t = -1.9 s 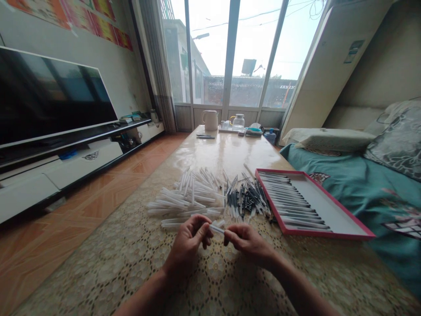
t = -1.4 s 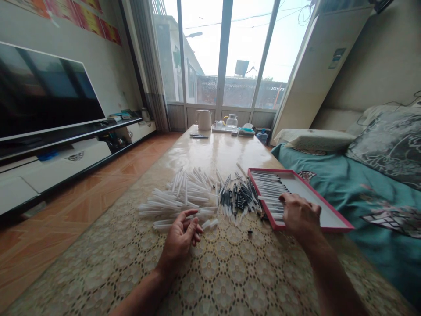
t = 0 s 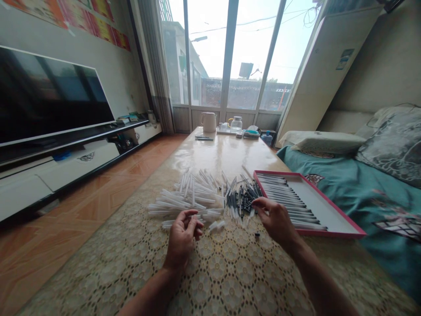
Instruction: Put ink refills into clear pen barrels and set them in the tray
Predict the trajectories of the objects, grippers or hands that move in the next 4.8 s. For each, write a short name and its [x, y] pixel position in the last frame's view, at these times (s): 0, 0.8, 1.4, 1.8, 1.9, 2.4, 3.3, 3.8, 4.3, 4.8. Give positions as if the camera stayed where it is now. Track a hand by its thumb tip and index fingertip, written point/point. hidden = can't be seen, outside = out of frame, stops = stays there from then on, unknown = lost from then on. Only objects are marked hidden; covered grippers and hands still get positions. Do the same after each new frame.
black ink refill: hidden hidden hidden hidden [226, 191] [246, 196] [220, 212] hidden hidden hidden
left hand: [200, 215]/[198, 213] [201, 215]/[200, 216] [204, 218]/[207, 218] [203, 216]/[206, 217] [204, 217]/[207, 218] [197, 217]/[199, 215] [195, 216]/[197, 213] [197, 219]/[198, 215] [201, 219]/[199, 217] [202, 220]/[201, 216]
right hand: [257, 206]/[252, 206] [226, 201]/[226, 202] [227, 208]/[226, 209] [231, 192]/[226, 193] [231, 194]/[227, 196] [245, 200]/[241, 200] [242, 209]/[239, 209] [246, 208]/[242, 207] [250, 212]/[247, 213] [231, 216]/[229, 215]

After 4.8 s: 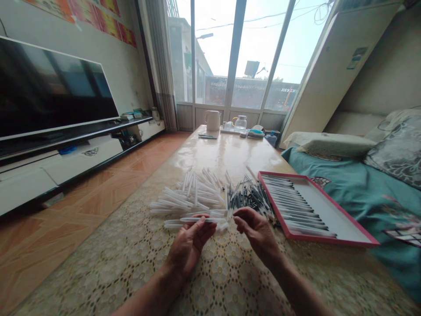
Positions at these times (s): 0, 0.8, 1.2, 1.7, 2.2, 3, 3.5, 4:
small black pen end plug: [234, 217] [229, 224] [229, 224] [230, 224] [229, 226] [229, 225] [229, 226] hidden
left hand: [206, 221]/[205, 217] [210, 222]/[210, 220] [210, 222]/[210, 220] [211, 222]/[211, 220] [211, 222]/[211, 220] [211, 221]/[211, 220] [212, 221]/[211, 220] [219, 227]/[219, 225]
right hand: [236, 219]/[234, 217] [230, 224]/[229, 231] [229, 227]/[229, 232] [230, 227]/[230, 235] [231, 226]/[230, 236] [230, 227]/[229, 234] [230, 228]/[228, 231] [227, 231]/[225, 228]

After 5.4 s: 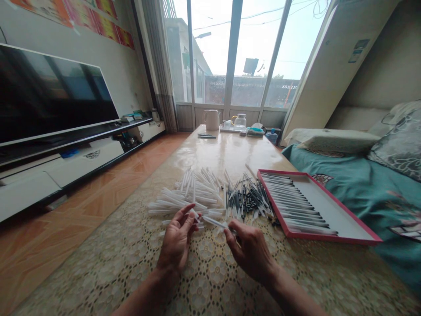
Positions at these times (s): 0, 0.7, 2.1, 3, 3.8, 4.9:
clear pen barrel: [218, 224] [218, 227] [294, 201] [312, 230] stops
clear pen cap: [194, 213] [202, 224] hidden hidden hidden hidden
left hand: [197, 213]/[195, 206] [209, 221]/[206, 223] [213, 223]/[212, 216] [202, 218]/[200, 216] [202, 217]/[201, 216] [205, 219]/[207, 217]
right hand: [228, 231]/[231, 240] [226, 232]/[229, 237] [294, 202]/[289, 199] [248, 213]/[244, 213] [234, 205]/[232, 206] [235, 208]/[230, 208]

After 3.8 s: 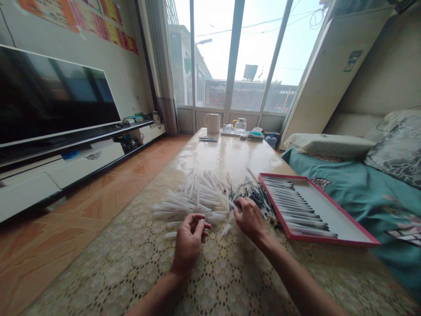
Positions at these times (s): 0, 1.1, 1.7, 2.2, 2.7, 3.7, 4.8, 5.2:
black ink refill: hidden [229, 201] [234, 199] [249, 214] [241, 217] hidden hidden hidden
right hand: [237, 208]/[235, 208] [238, 211]/[233, 210] [237, 216]/[232, 218] [257, 213]/[257, 214] [246, 217]/[245, 218] [248, 217]/[247, 218] [228, 225]/[230, 225] [228, 224]/[231, 226]

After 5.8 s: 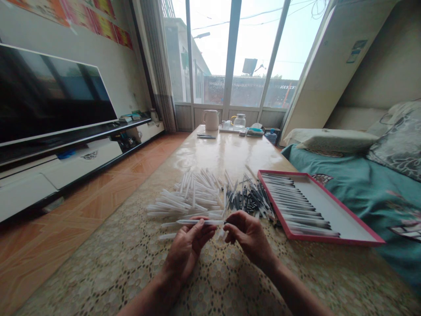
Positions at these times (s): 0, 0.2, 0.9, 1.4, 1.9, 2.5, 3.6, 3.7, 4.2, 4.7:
clear pen barrel: [200, 222] [200, 222] [201, 222] [202, 223] [203, 224] [201, 222] [216, 214] [228, 205] [233, 206] [216, 227]
clear pen cap: hidden hidden hidden hidden hidden hidden [221, 233] [220, 233] [209, 237] [194, 216]
left hand: [205, 222]/[205, 219] [206, 223]/[206, 220] [207, 222]/[207, 220] [207, 223]/[207, 220] [208, 223]/[208, 221] [206, 222]/[206, 220] [216, 230]/[217, 221] [220, 237]/[225, 227] [216, 236]/[220, 234] [197, 215]/[193, 212]
right hand: [224, 225]/[228, 227] [223, 225]/[227, 227] [225, 225]/[225, 229] [226, 225]/[226, 234] [227, 223]/[229, 238] [226, 226]/[226, 233] [228, 225]/[226, 230] [234, 218]/[233, 222] [241, 218]/[237, 218] [227, 234]/[227, 240]

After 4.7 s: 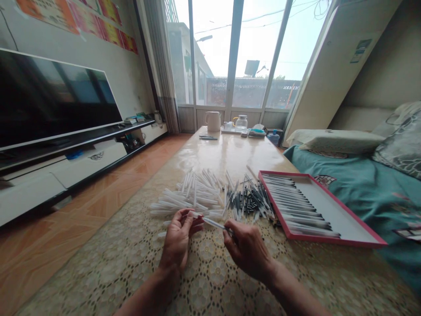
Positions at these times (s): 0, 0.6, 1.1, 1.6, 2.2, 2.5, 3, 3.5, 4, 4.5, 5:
clear pen barrel: [216, 225] [216, 226] [216, 225] [219, 230] [278, 186] [303, 215] hidden hidden hidden hidden hidden
left hand: [197, 213]/[194, 211] [205, 217]/[202, 217] [208, 220]/[208, 222] [211, 225]/[212, 226] [209, 219]/[210, 215] [211, 220]/[212, 218] [210, 220]/[210, 218] [198, 216]/[196, 214] [205, 218]/[206, 218] [208, 220]/[210, 219] [208, 218]/[209, 220]
right hand: [226, 232]/[226, 238] [226, 233]/[227, 237] [225, 229]/[229, 235] [224, 233]/[228, 249] [281, 190]/[275, 188] [306, 207]/[300, 205] [291, 204]/[285, 202] [227, 206]/[226, 204] [231, 201]/[231, 200] [233, 222]/[229, 221] [262, 210]/[262, 209]

